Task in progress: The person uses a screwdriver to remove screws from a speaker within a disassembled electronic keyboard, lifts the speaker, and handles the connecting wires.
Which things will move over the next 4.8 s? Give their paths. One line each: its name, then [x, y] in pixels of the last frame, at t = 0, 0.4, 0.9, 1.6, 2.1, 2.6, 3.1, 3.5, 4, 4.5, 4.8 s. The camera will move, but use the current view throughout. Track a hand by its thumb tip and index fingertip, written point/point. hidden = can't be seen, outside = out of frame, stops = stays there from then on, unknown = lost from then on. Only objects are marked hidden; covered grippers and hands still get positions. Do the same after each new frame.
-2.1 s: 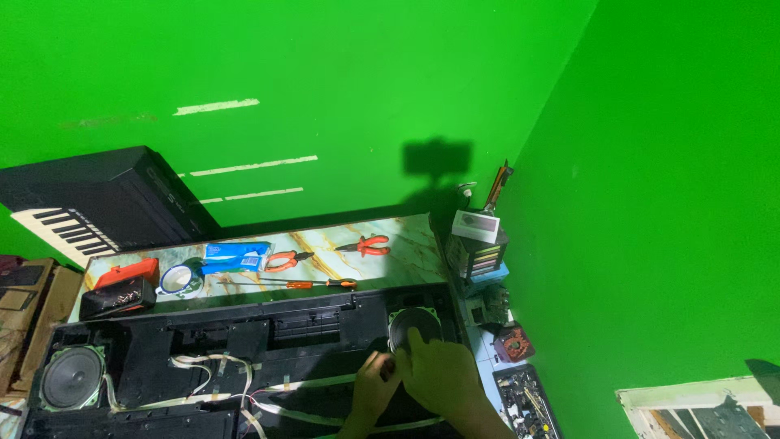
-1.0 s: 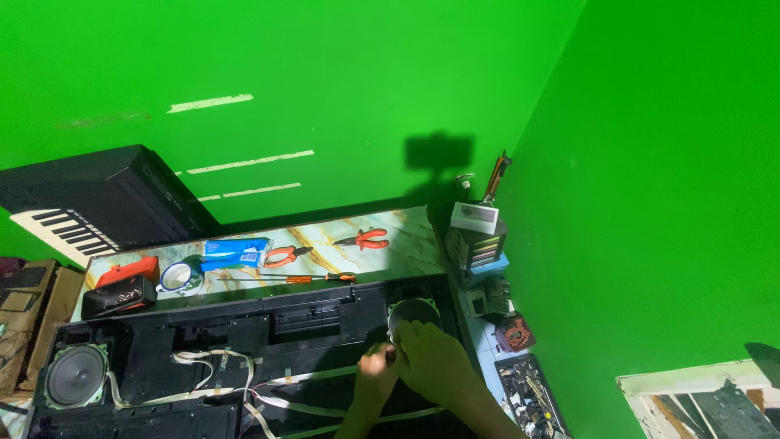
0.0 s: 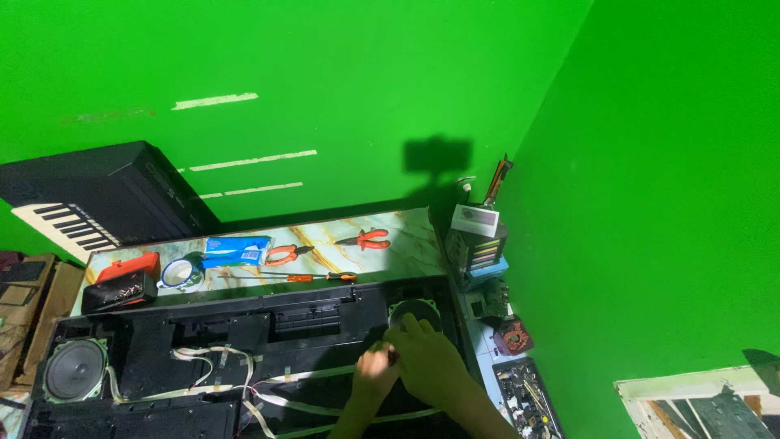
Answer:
red and yellow screwdriver: [391, 355] [383, 354] [397, 346] [404, 373] [404, 391] [402, 386] [395, 376] [410, 380] [337, 422] stops
left hand: [399, 355]/[388, 345] [398, 351]/[389, 340] [385, 343]/[377, 345] [391, 376]/[383, 375] [400, 395]/[395, 387] [398, 393]/[394, 384] [393, 378]/[394, 378] [392, 371]/[388, 362] [355, 371]/[354, 347] [282, 378]/[278, 347] [269, 418]/[262, 385]
right hand: [401, 363]/[389, 340] [385, 371]/[383, 346] [392, 355]/[395, 336] [415, 380]/[413, 368] [412, 400]/[403, 385] [402, 397]/[398, 379] [397, 383]/[395, 370] [394, 373]/[398, 362] [382, 368]/[383, 355] [325, 372]/[330, 361] [303, 409]/[306, 392]

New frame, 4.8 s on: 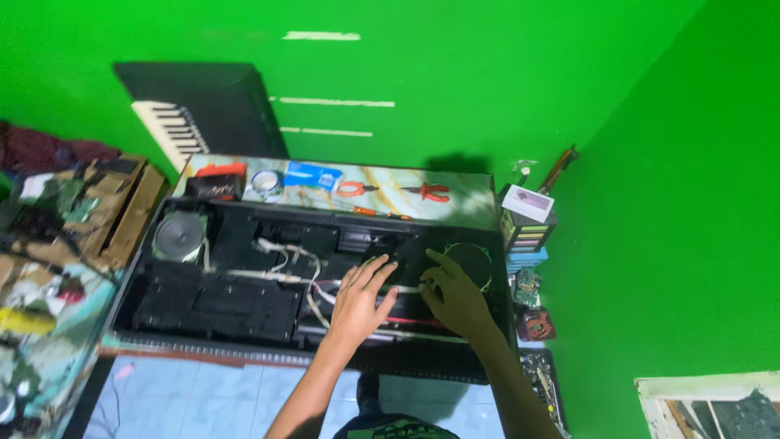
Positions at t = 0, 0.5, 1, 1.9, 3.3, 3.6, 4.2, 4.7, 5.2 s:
left hand: [395, 289]/[393, 264] [353, 341]/[341, 312] [232, 379]/[211, 355] [73, 374]/[51, 351] [137, 156]/[137, 140] [161, 154]/[163, 140] [188, 170]/[192, 157] [180, 162]/[184, 154] [160, 153]/[161, 139]
right hand: [422, 289]/[426, 277] [379, 333]/[381, 323] [257, 367]/[259, 355] [88, 359]/[88, 347] [155, 162]/[162, 150] [172, 155]/[178, 149] [208, 178]/[214, 173] [209, 183]/[211, 168] [171, 156]/[181, 145]

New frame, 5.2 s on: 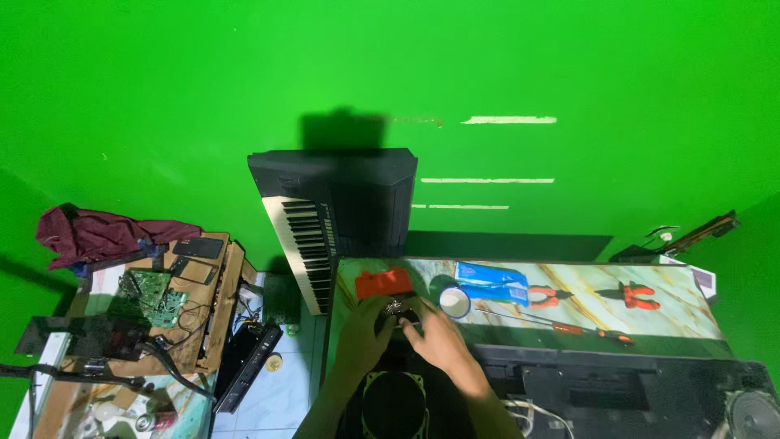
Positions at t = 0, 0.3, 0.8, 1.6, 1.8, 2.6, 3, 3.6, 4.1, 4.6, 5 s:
left hand: [391, 318]/[386, 299] [420, 375]/[417, 348] outside outside outside outside outside outside outside outside outside
right hand: [405, 323]/[408, 304] [442, 384]/[440, 344] outside outside outside outside outside outside outside outside outside

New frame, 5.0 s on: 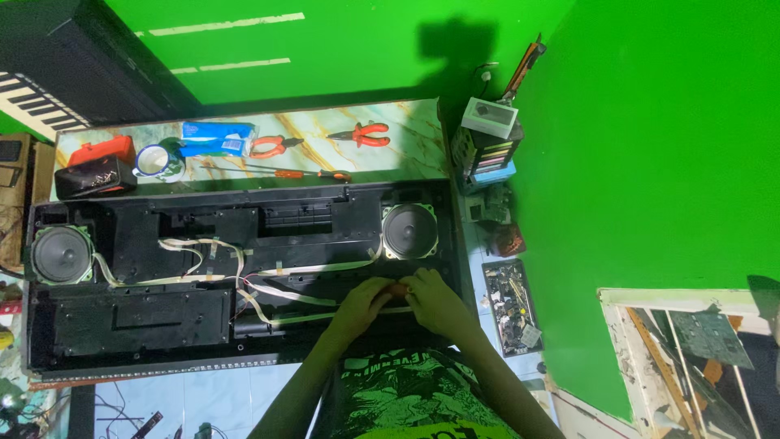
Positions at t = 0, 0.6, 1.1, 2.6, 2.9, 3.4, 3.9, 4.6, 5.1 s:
red and yellow screwdriver: [399, 290] [416, 273] [441, 261] [451, 247] [454, 246] [453, 246] [442, 247] [444, 251] [446, 253]
left hand: [388, 296]/[389, 282] [407, 281]/[411, 262] [419, 244]/[424, 238] [428, 248]/[426, 236] [429, 247]/[427, 234] [428, 247]/[427, 234] [437, 249]/[435, 241] [431, 250]/[432, 237] [428, 256]/[430, 240]
right hand: [408, 297]/[404, 282] [407, 283]/[413, 265] [452, 266]/[441, 271] [461, 274]/[459, 275] [463, 274]/[460, 274] [462, 273]/[461, 276] [444, 274]/[446, 273] [434, 246]/[446, 231] [439, 250]/[444, 236]

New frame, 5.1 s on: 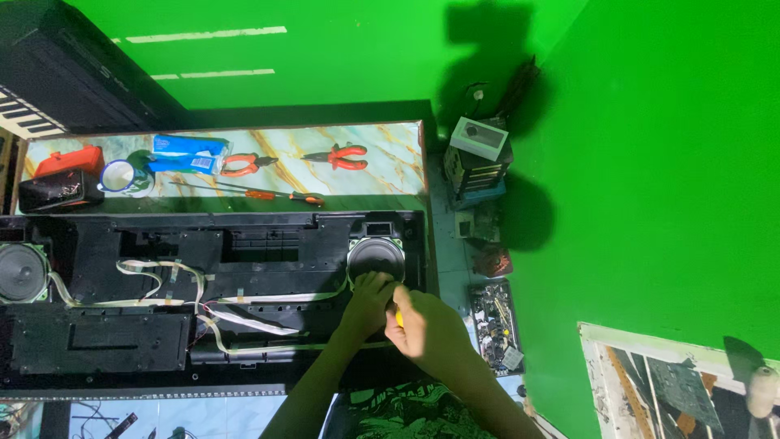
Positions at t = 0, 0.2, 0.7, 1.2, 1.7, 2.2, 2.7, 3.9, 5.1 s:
red and yellow screwdriver: [400, 317] [400, 313] [397, 309] [398, 311] [397, 300] [397, 299] [391, 297] [391, 285] [395, 287]
right hand: [389, 316]/[396, 300] [388, 312]/[401, 300] [380, 307]/[399, 291] [397, 317]/[402, 301] [394, 302]/[403, 291] [385, 306]/[405, 292] [390, 302]/[393, 285] [377, 289]/[402, 284] [378, 291]/[404, 287]

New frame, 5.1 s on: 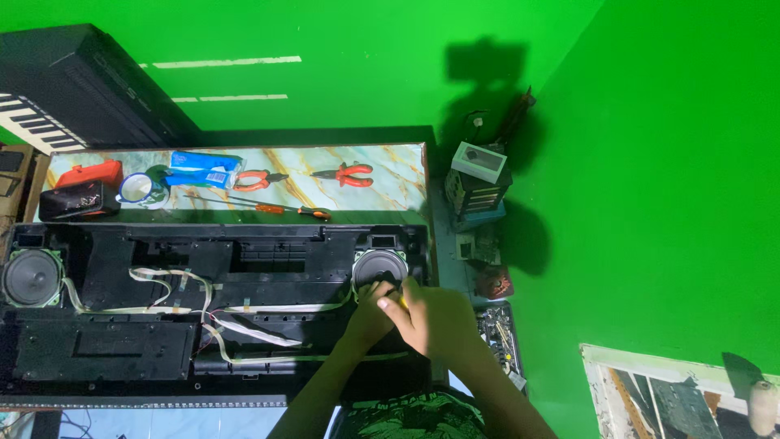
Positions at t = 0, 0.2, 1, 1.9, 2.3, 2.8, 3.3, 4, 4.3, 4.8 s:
left hand: [399, 307]/[400, 298] [395, 310]/[399, 300] [401, 307]/[403, 296] [404, 299]/[398, 296] [404, 306]/[405, 294] [392, 307]/[400, 293] [401, 317]/[408, 303] [403, 310]/[405, 296] [406, 308]/[415, 295] [401, 312]/[409, 300]
right hand: [385, 303]/[410, 301] [394, 301]/[408, 297] [404, 308]/[404, 287] [403, 316]/[413, 298] [394, 314]/[403, 296] [401, 315]/[407, 296] [393, 312]/[404, 298] [396, 313]/[403, 302] [400, 303]/[407, 290] [391, 307]/[411, 304]

